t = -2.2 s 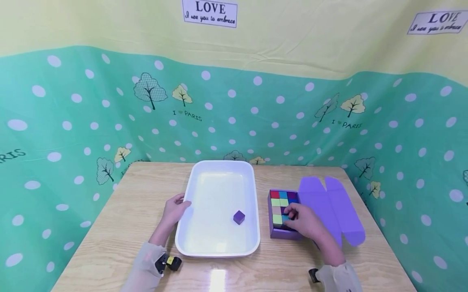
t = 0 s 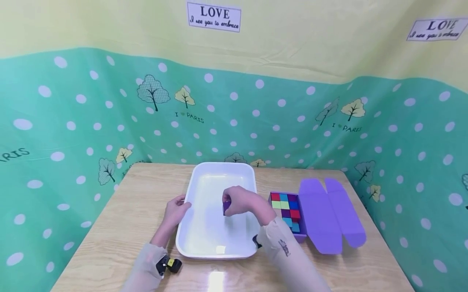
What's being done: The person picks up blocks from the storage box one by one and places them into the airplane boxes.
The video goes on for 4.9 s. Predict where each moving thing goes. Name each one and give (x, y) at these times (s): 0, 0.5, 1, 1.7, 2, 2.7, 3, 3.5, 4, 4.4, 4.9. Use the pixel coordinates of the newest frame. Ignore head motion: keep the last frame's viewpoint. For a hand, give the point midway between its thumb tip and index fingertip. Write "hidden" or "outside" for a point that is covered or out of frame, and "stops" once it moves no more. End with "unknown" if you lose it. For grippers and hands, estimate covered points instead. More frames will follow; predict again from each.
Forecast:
purple block: (227, 207) (251, 204) (282, 206) (302, 214) (302, 218) (298, 220) (297, 221) (296, 222) (296, 223) hidden hidden
right hand: (222, 212) (248, 209) (279, 209) (300, 219) (299, 222) (296, 223) (295, 224) (294, 226) (294, 228) (277, 237) (287, 232)

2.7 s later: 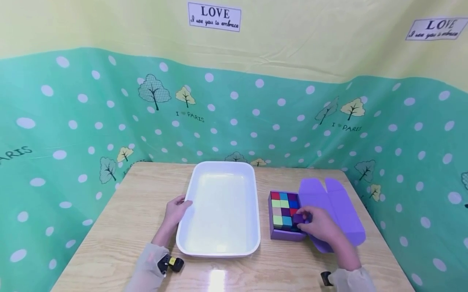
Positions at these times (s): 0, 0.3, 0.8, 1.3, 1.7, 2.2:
purple cardboard box with open lid: (312, 213) (312, 213) (312, 213) (312, 213) (313, 214) (322, 211)
right hand: (296, 222) (295, 223) (294, 225) (294, 227) (277, 236) (287, 230)

